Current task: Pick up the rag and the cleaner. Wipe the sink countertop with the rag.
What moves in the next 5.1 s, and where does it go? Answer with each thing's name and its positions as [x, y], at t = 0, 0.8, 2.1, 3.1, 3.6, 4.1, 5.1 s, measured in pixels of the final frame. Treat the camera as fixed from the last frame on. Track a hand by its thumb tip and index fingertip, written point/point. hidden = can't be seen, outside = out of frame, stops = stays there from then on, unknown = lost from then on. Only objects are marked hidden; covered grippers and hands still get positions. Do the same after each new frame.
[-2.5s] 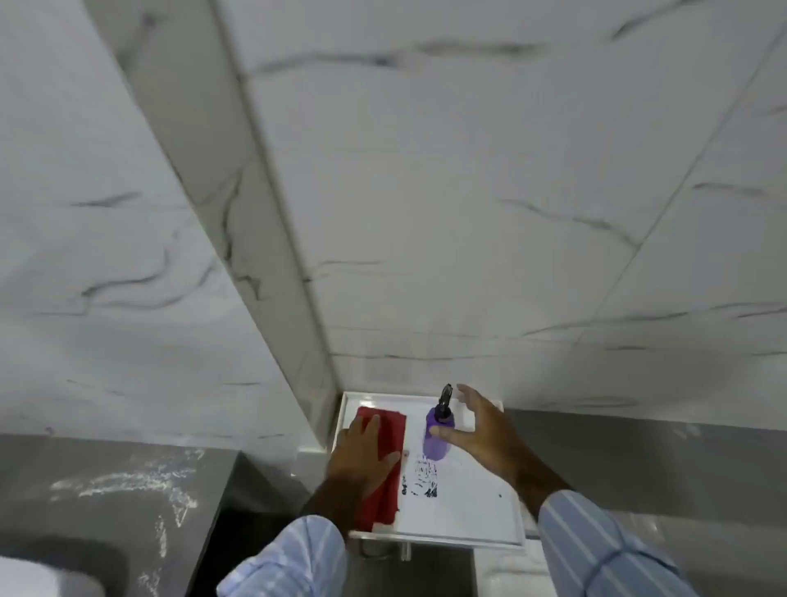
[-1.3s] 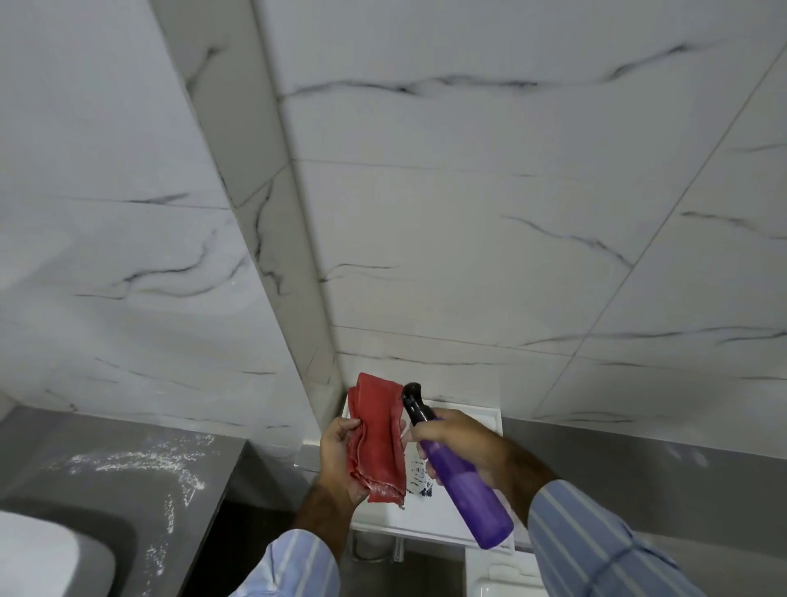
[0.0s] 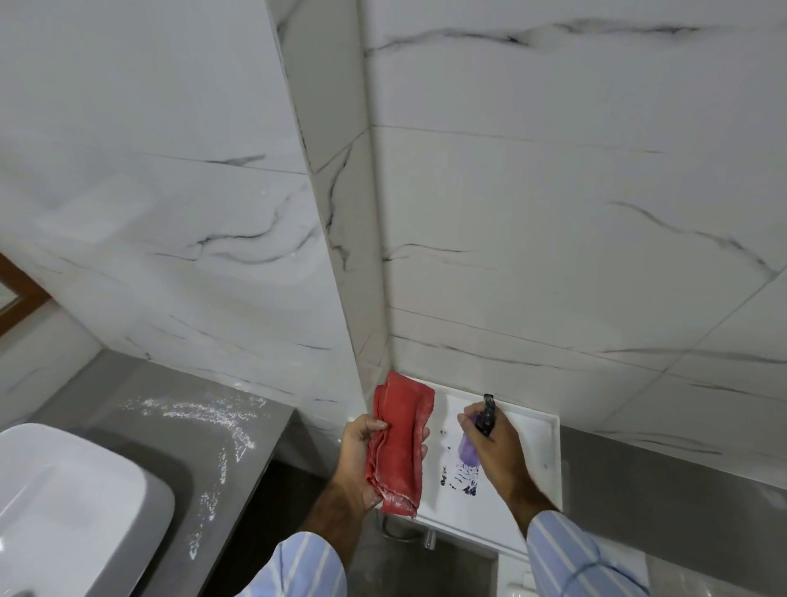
red rag: [400, 442] [268, 474] [107, 422] [217, 410] [241, 418] [222, 412] [238, 431]
purple spray bottle: [476, 436] [451, 436] hidden hidden hidden hidden hidden
left hand: [392, 431]/[421, 430] [260, 468]/[304, 453] [52, 405]/[23, 409] [50, 414]/[7, 420] [55, 420]/[1, 426] [61, 422]/[5, 425] outside
right hand: [461, 419]/[463, 422] [275, 414]/[283, 424] [107, 453]/[98, 447] [211, 426]/[218, 401] [240, 434]/[242, 405] [220, 428]/[219, 399] [223, 446]/[239, 414]

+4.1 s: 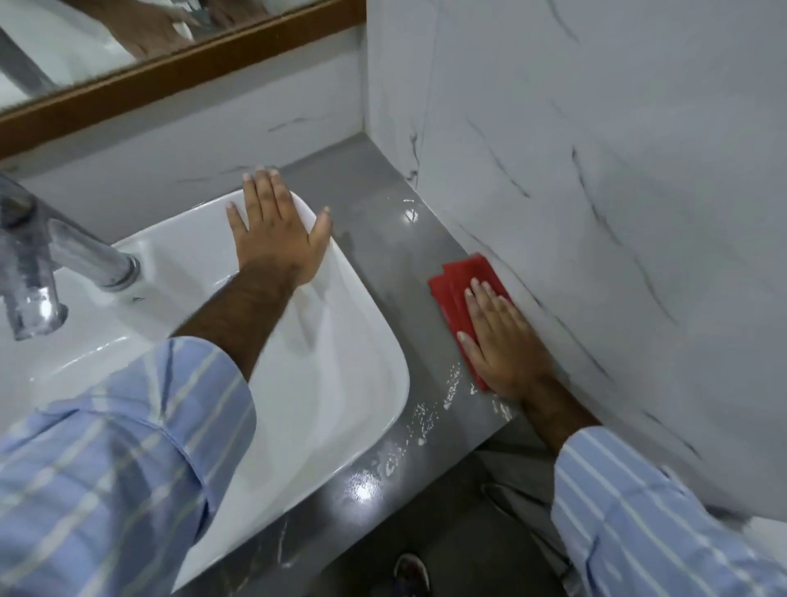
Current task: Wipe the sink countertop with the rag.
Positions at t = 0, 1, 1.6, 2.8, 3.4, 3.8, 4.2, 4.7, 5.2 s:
red rag: [473, 314] [489, 358] [439, 417] [278, 552] [115, 555] [5, 557] [9, 595] outside outside
left hand: [321, 214]/[268, 178] [150, 526]/[132, 471] outside/[37, 534] outside unknown
right hand: [464, 333]/[475, 293] [466, 366]/[495, 333] [410, 438]/[446, 397] [246, 582]/[285, 524] unknown

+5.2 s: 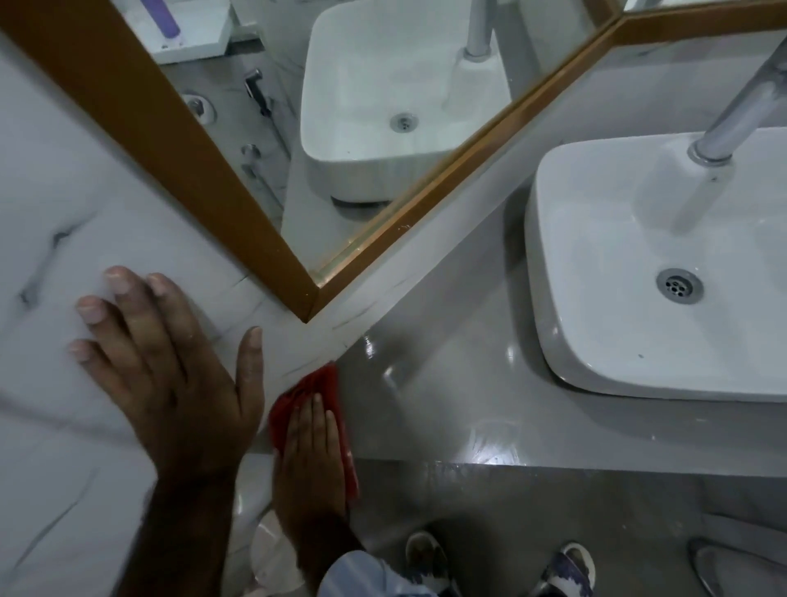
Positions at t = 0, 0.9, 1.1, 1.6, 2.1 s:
red rag: [312, 425] [452, 416] [519, 416] [547, 429] [621, 486]
left hand: [243, 326]/[144, 281] [243, 331]/[145, 291] [313, 369]/[248, 325] [518, 398]/[485, 377] [585, 464]/[571, 465]
right hand: [275, 450]/[295, 405] [453, 450]/[449, 397] [519, 454]/[512, 399] [607, 466]/[645, 473] [687, 507]/[681, 499]

